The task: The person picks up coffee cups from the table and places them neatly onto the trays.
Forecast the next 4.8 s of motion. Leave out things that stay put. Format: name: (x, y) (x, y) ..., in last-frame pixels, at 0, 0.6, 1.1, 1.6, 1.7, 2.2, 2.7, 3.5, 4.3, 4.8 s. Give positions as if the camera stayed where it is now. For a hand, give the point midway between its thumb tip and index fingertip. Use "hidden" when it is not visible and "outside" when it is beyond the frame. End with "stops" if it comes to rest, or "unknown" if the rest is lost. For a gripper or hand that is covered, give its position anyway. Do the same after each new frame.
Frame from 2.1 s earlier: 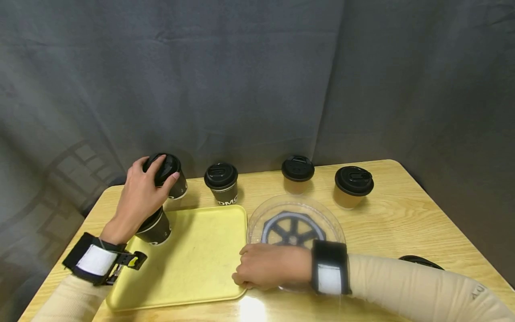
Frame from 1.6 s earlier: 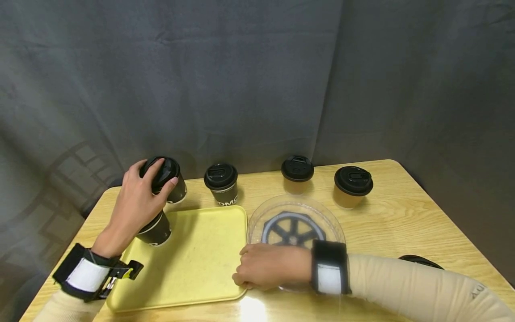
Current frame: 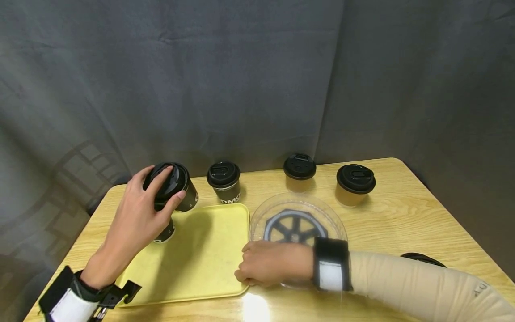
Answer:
large black coffee cup with lid: (175, 187) (174, 198) (177, 207) (176, 214) (175, 215) (173, 225) (172, 235) (174, 249) (178, 253) (178, 253)
left hand: (178, 183) (179, 196) (183, 207) (183, 214) (183, 216) (182, 226) (178, 235) (183, 246) (186, 251) (187, 251)

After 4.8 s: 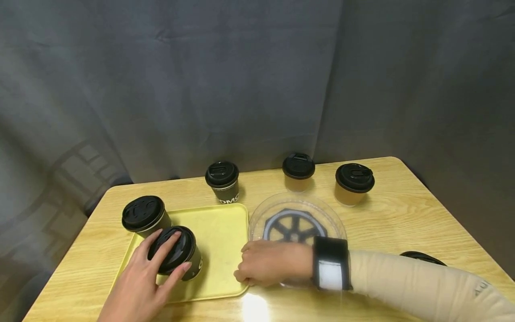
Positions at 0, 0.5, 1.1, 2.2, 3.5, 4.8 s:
left hand: (185, 251) (184, 253) (166, 262) (154, 280) (155, 287) (156, 294)

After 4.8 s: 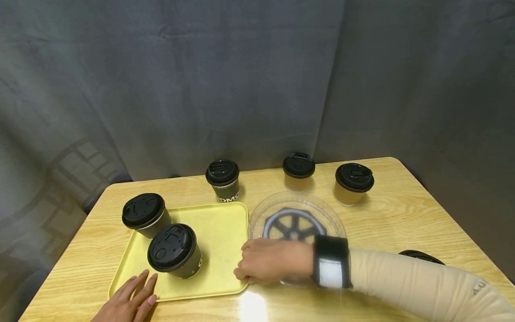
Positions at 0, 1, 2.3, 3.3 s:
right hand: (253, 279) (248, 278) (227, 214) unknown

